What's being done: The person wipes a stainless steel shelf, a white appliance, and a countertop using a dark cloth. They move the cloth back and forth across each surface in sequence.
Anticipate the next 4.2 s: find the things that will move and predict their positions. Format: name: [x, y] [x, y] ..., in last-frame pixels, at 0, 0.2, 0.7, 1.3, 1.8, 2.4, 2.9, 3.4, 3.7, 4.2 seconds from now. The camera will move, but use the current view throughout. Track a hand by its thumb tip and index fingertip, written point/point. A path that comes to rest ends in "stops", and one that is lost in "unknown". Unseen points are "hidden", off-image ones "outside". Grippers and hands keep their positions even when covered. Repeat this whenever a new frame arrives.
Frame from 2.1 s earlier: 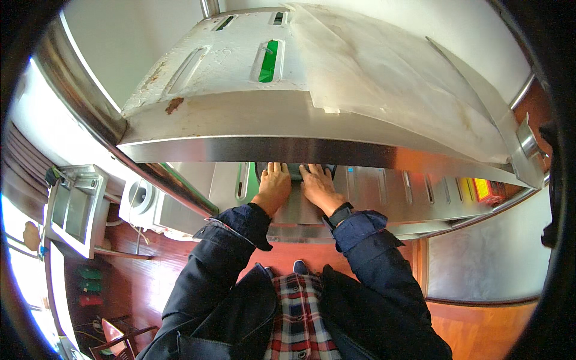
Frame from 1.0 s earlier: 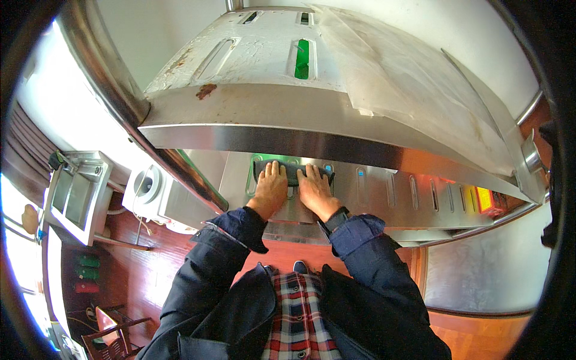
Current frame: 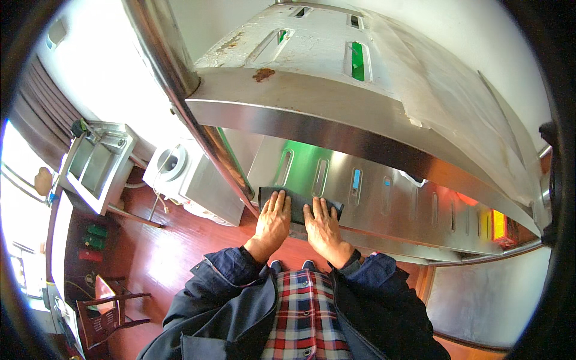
dark gray cloth with yellow underside: [300, 206] [293, 189] [285, 160] [269, 209] [268, 214] [184, 182] [194, 186] [189, 158] [187, 172] [179, 164]
left hand: [284, 214]/[286, 195] [279, 196]/[278, 180] [276, 169]/[270, 156] [259, 221]/[252, 200] [252, 232]/[249, 229] [178, 192]/[175, 180] [194, 199]/[191, 185] [182, 179]/[184, 167] [177, 188]/[170, 166] [170, 180]/[171, 167]
right hand: [310, 222]/[308, 203] [303, 204]/[301, 188] [298, 172]/[294, 159] [286, 215]/[273, 198] [265, 233]/[257, 222] [198, 187]/[189, 179] [205, 180]/[200, 172] [202, 156]/[197, 145] [194, 176]/[192, 162] [184, 159]/[180, 151]

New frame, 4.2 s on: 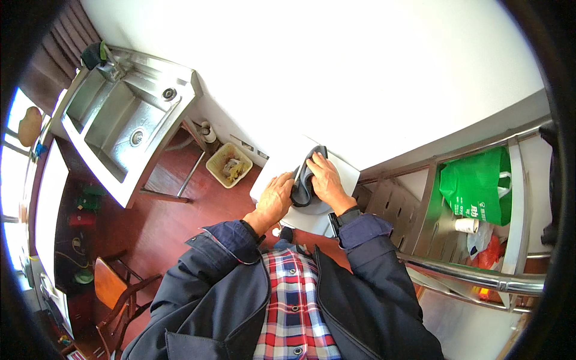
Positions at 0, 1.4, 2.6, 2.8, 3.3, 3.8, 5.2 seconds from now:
dark gray cloth with yellow underside: [305, 178] [322, 188] [326, 226] [344, 225] [327, 188] [304, 176] [274, 182]
white power cord with plug: [303, 197] [303, 197] [313, 184] [330, 196] [319, 221] [324, 191] [324, 191]
left hand: [288, 198]/[293, 180] [291, 204]/[299, 167] [306, 207]/[304, 208] [326, 223]/[322, 225] [314, 224]/[310, 226] [290, 202]/[284, 183] [257, 189]/[252, 169]
right hand: [316, 176]/[309, 161] [330, 190]/[327, 171] [335, 235]/[327, 218] [355, 232]/[353, 211] [339, 191]/[333, 171] [302, 174]/[302, 158] [268, 185]/[267, 165]

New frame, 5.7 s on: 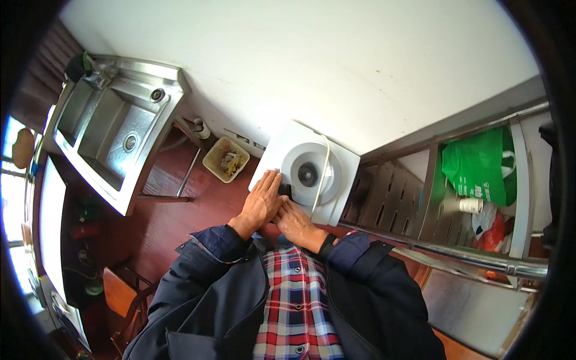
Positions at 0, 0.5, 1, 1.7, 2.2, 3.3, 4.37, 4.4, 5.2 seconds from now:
dark gray cloth with yellow underside: [285, 193] [311, 225] [320, 212] [313, 155] [279, 160] [302, 156] [297, 179] [295, 178] [273, 208]
left hand: [284, 196]/[280, 172] [310, 200]/[317, 176] [309, 205]/[319, 186] [313, 205]/[323, 187] [306, 206]/[310, 182] [291, 191]/[291, 166] [283, 192]/[287, 163] [282, 193]/[285, 162] [257, 197]/[266, 178]
right hand: [276, 221]/[269, 207] [332, 215]/[323, 204] [328, 206]/[340, 186] [314, 142]/[313, 132] [281, 166]/[273, 161] [306, 162]/[307, 147] [300, 190]/[300, 189] [299, 189]/[298, 186] [282, 221]/[279, 213]

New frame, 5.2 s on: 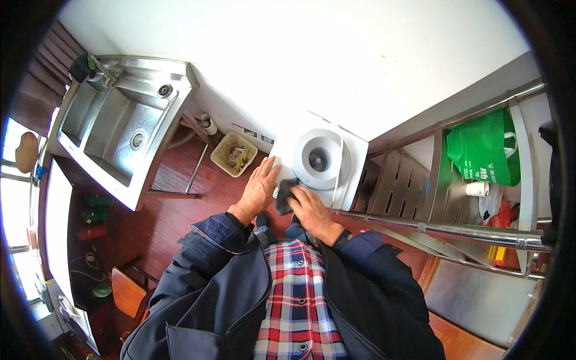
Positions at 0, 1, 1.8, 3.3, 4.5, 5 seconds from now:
dark gray cloth with yellow underside: [286, 195] [283, 194] [290, 199] [367, 127] [384, 95] [362, 109]
right hand: [296, 208]/[292, 200] [292, 200]/[291, 198] [300, 202]/[295, 200] [397, 130]/[403, 130] [407, 117]/[409, 108] [381, 129]/[384, 122]

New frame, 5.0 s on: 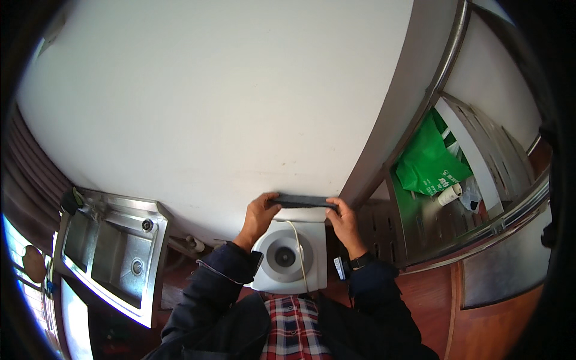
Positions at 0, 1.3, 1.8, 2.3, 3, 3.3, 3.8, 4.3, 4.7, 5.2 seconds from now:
dark gray cloth with yellow underside: [302, 201] [282, 183] [287, 199] [305, 205] [310, 180] [304, 182] [295, 178] [280, 166] [265, 170] [248, 193]
left hand: [279, 207]/[277, 196] [249, 188]/[251, 180] [258, 201]/[261, 194] [278, 204]/[281, 198] [274, 186]/[275, 180] [270, 182]/[272, 175] [261, 181]/[262, 174] [244, 168]/[245, 160] [228, 173]/[231, 166] [222, 194]/[223, 188]
right hand: [326, 209]/[326, 201] [312, 197]/[312, 185] [313, 208]/[313, 197] [329, 210]/[328, 202] [341, 194]/[340, 183] [337, 190]/[335, 181] [330, 189]/[329, 179] [320, 178]/[317, 169] [301, 183]/[299, 173] [276, 200]/[275, 192]

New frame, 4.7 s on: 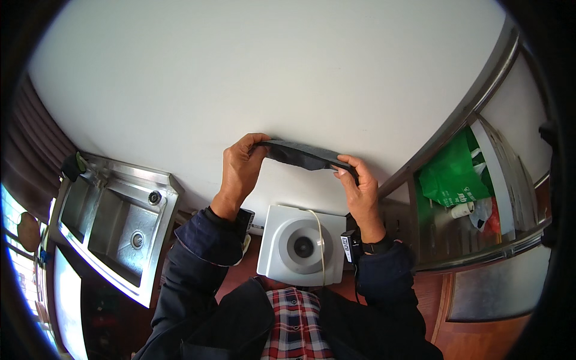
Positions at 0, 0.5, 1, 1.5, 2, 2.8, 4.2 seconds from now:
dark gray cloth with yellow underside: [304, 156] [278, 177] [269, 189] [262, 178] [257, 165] [231, 173] [268, 233]
left hand: [263, 154]/[266, 146] [248, 174]/[249, 168] [241, 185]/[244, 180] [234, 173]/[235, 167] [224, 162]/[228, 155] [205, 166]/[208, 160] [265, 256]/[260, 260]
right hand: [340, 175]/[338, 164] [307, 189]/[306, 180] [293, 197]/[294, 190] [292, 185]/[291, 178] [289, 170]/[287, 162] [257, 177]/[258, 171] [282, 233]/[284, 232]

